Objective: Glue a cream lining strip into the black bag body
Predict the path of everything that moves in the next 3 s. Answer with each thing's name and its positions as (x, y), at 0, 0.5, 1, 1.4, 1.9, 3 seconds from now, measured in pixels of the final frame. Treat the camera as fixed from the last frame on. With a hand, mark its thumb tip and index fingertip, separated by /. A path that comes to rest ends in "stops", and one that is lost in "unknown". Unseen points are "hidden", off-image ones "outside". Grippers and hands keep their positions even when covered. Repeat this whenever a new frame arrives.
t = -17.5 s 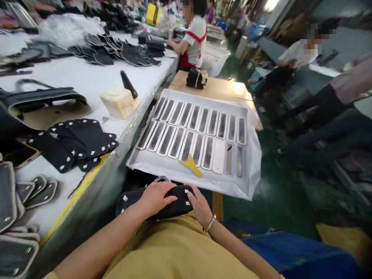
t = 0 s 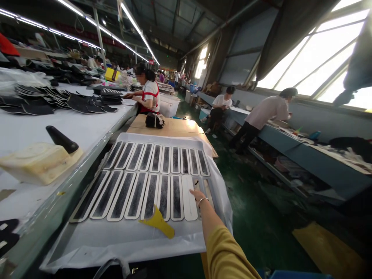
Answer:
cream strip with black lining: (189, 198) (196, 195) (204, 191) (196, 192) (216, 192) outside
dark strip with cream border: (177, 197) (183, 195) (190, 192) (184, 194) hidden (191, 198)

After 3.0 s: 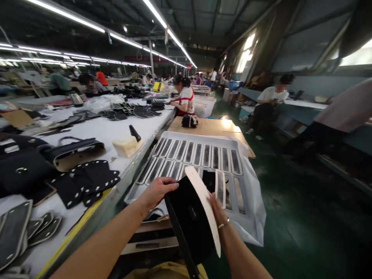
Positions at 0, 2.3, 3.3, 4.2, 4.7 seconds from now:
black bag body with handle: (152, 242) (124, 267) (126, 264) (121, 264) (123, 261)
cream strip with black lining: (196, 217) (129, 239) (129, 236) (130, 241) (133, 238)
right hand: (216, 191)/(199, 184) (143, 239)/(126, 236) (145, 244)/(129, 229) (144, 256)/(130, 234) (143, 251)/(128, 232)

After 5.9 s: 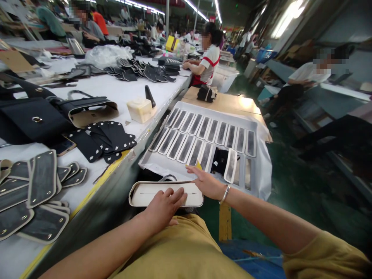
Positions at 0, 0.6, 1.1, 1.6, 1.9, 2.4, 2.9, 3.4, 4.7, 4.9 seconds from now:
left hand: (179, 223)/(187, 195) (177, 221)/(187, 195) (183, 219)/(193, 193) (184, 219)/(195, 196) (183, 206)/(194, 198) (183, 210)/(193, 198) (163, 187)/(163, 171) (131, 192)/(130, 200) (137, 193)/(133, 201) (136, 189)/(134, 199)
right hand: (194, 183)/(185, 168) (203, 188)/(190, 172) (204, 194)/(208, 203) (203, 191)/(211, 198) (201, 186)/(208, 200) (202, 199)/(205, 209) (200, 193)/(203, 207) (200, 193)/(204, 204) (202, 192)/(206, 204) (202, 192)/(207, 204)

